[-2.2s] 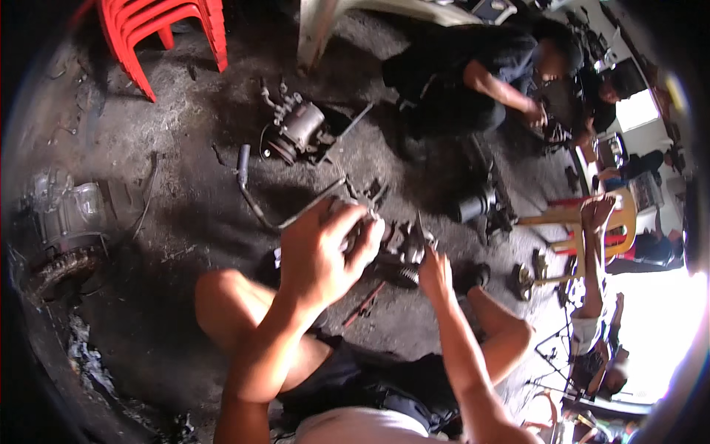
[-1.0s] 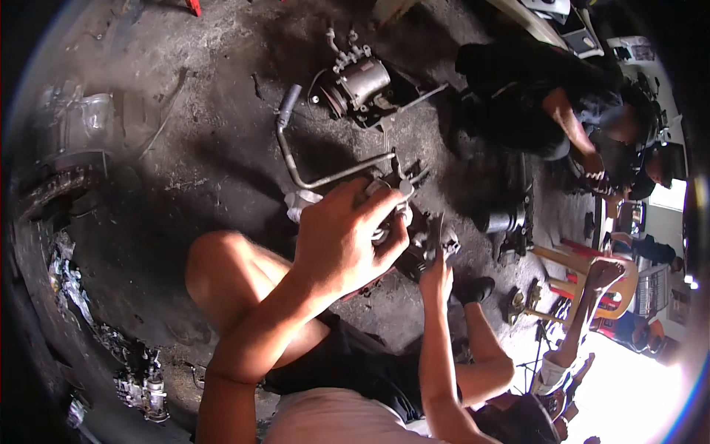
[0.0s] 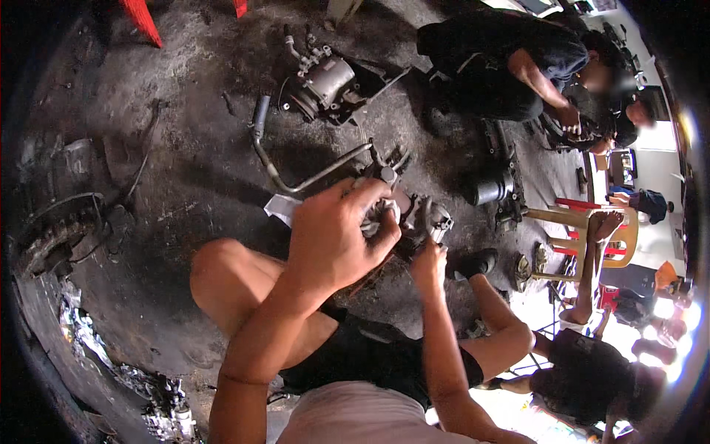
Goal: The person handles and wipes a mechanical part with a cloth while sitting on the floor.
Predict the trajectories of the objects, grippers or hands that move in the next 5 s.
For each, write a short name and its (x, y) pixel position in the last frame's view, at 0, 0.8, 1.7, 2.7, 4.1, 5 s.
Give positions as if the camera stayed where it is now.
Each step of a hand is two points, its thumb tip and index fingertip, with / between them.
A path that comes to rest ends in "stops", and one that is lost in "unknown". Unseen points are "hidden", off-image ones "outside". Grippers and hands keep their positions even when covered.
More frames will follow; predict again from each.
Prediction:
red-handled wire brush: (428, 225) (465, 205) (512, 214) (405, 205) (410, 203) (404, 202)
dirty crumpled rag: (377, 216) (390, 212) (469, 268) (505, 263) (494, 268) (509, 280)
left hand: (388, 209)/(385, 193) (409, 215)/(396, 211) (534, 229)/(524, 234) (395, 214)/(384, 230) (405, 208)/(386, 215) (400, 208)/(381, 222)
right hand: (420, 244)/(425, 220) (452, 229)/(471, 212) (498, 231)/(506, 202) (516, 272)/(523, 254) (502, 279)/(507, 255) (516, 293)/(523, 272)

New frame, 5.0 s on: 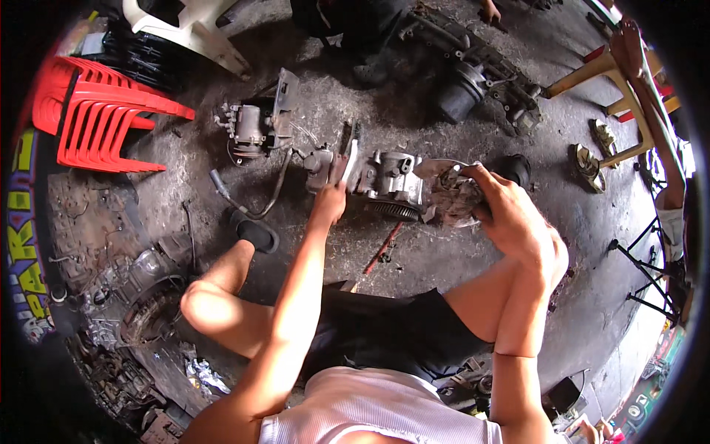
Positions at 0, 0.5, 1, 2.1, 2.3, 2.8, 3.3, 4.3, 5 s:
red-handled wire brush: (347, 170) (348, 177) (362, 168) (362, 157) (363, 159) (363, 155) (342, 158) (355, 158) (354, 157)
dirty crumpled rag: (453, 196) (452, 203) (450, 183) (419, 198) (412, 199) (409, 201) (400, 197) (417, 203) (414, 203)
left hand: (343, 179)/(340, 199) (335, 188)/(335, 203) (349, 179)/(338, 191) (355, 164)/(345, 173) (353, 164)/(343, 173) (354, 161)/(342, 166) (335, 170)/(330, 175) (348, 166)/(338, 178) (346, 166)/(336, 176)
right hand: (483, 208)/(470, 173) (479, 208)/(462, 175) (473, 186)/(453, 159) (435, 191)/(420, 163) (431, 196)/(414, 168) (425, 202)/(415, 165) (427, 196)/(414, 168) (438, 204)/(427, 168) (435, 203)/(424, 166)

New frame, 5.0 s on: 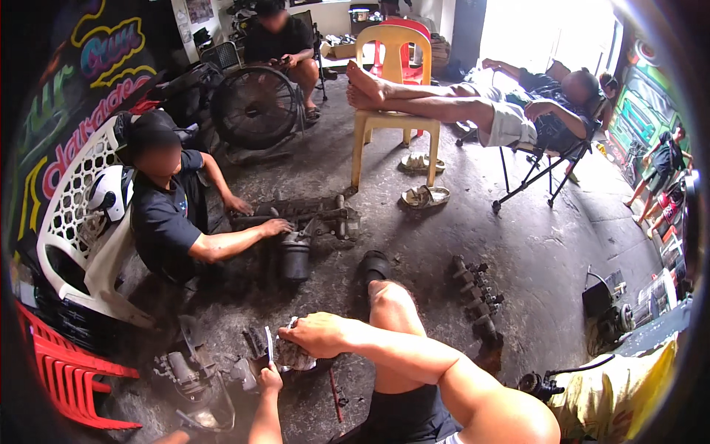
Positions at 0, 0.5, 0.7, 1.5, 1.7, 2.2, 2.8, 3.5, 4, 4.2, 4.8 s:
dirty crumpled rag: (293, 352) (298, 358) (298, 359) (296, 364) (294, 363) (295, 365) (311, 356) (300, 360) stops
left hand: (269, 359)/(270, 370) (266, 358)/(266, 367) (266, 358)/(267, 368) (262, 360)/(267, 372) (262, 362)/(268, 374) (255, 363)/(260, 371) (277, 366)/(278, 372) stops
right hand: (304, 343)/(282, 328) (303, 343)/(290, 333) (303, 344)/(292, 334) (297, 348)/(292, 343) (293, 348)/(286, 340) (293, 351)/(289, 345) (311, 349)/(291, 339) (304, 350)/(283, 339) (303, 350)/(283, 340) (307, 350)/(291, 341) (307, 349)/(286, 340)

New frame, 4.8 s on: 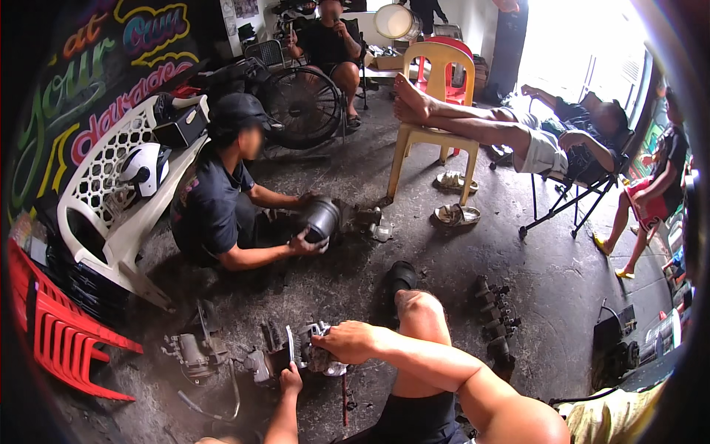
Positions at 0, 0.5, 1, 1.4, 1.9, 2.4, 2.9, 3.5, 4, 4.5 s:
red-handled wire brush: (292, 349) (291, 349) (293, 348) (293, 349) (295, 347) (295, 347) (295, 346) (288, 354) (283, 379) (281, 365)
dirty crumpled rag: (325, 359) (325, 358) (328, 357) (328, 358) (330, 359) (330, 358) (327, 356) (326, 361) (323, 370) (324, 375)
left hand: (291, 358)/(292, 371) (290, 358)/(290, 370) (293, 359)/(293, 370) (292, 358)/(292, 369) (294, 359)/(293, 369) (294, 359)/(293, 369) (295, 360)/(295, 369) (281, 368)/(270, 364) (272, 396)/(264, 394) (276, 379)/(278, 385)
right hand: (332, 347)/(312, 335) (334, 347)/(315, 335) (336, 348)/(317, 335) (336, 349)/(315, 335) (339, 346)/(317, 337) (335, 351)/(316, 336) (334, 351)/(315, 338) (329, 351)/(316, 343) (324, 363)/(308, 355) (322, 365)/(313, 361)

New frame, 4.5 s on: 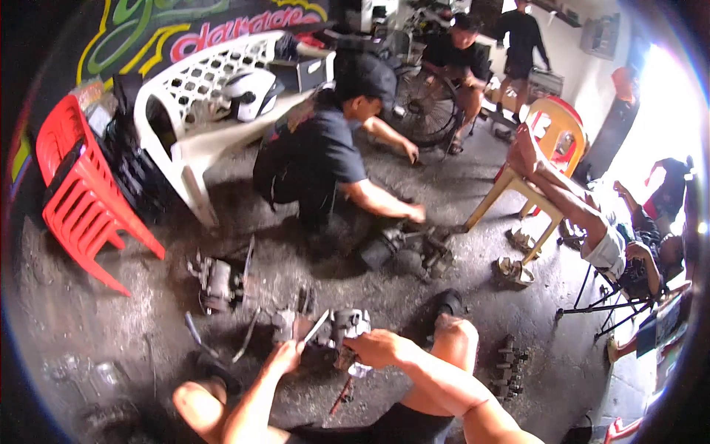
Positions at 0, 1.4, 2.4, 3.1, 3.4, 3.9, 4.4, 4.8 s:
red-handled wire brush: (312, 332) (316, 325) (347, 310) (326, 329) (328, 319) (347, 323) (348, 329) (338, 315)
dirty crumpled rag: (354, 360) (397, 362) (407, 364) (416, 364) (410, 368) (429, 369) (426, 367) (424, 361)
left hand: (301, 342)/(298, 349) (311, 330)/(301, 344) (343, 319)/(332, 329) (320, 334)/(316, 353) (321, 323)/(321, 344) (338, 324)/(333, 348) (343, 335)/(336, 355) (332, 323)/(323, 342)
right hand: (358, 350)/(350, 343) (407, 359)/(398, 346) (416, 370)/(405, 349) (429, 362)/(420, 353) (423, 363)/(414, 353) (437, 362)/(431, 356) (435, 368)/(429, 358) (433, 362)/(426, 353)

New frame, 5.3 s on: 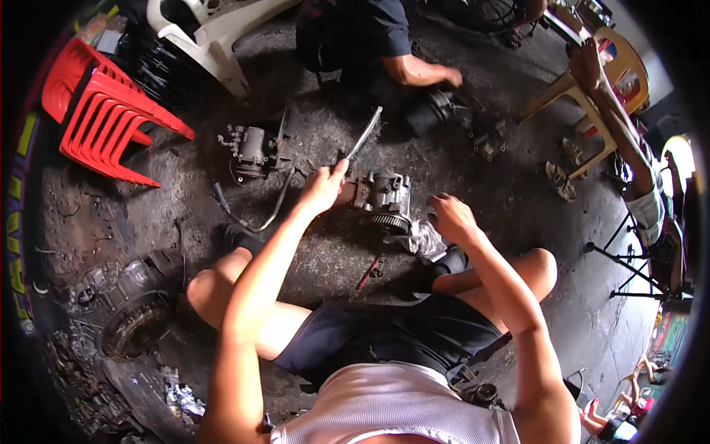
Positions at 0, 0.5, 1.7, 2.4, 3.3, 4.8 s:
red-handled wire brush: (358, 142) (321, 118) (335, 145) (347, 148) (347, 154) (358, 158)
left hand: (343, 160)/(338, 186) (301, 155)/(289, 154) (313, 176)/(304, 178) (326, 175)/(314, 178) (327, 177)/(317, 179) (335, 180)/(324, 180)
right hand: (437, 212)/(432, 202) (399, 182)/(403, 179) (388, 182)/(392, 179) (386, 182)/(394, 182) (388, 185)/(391, 186) (388, 191)/(391, 190)

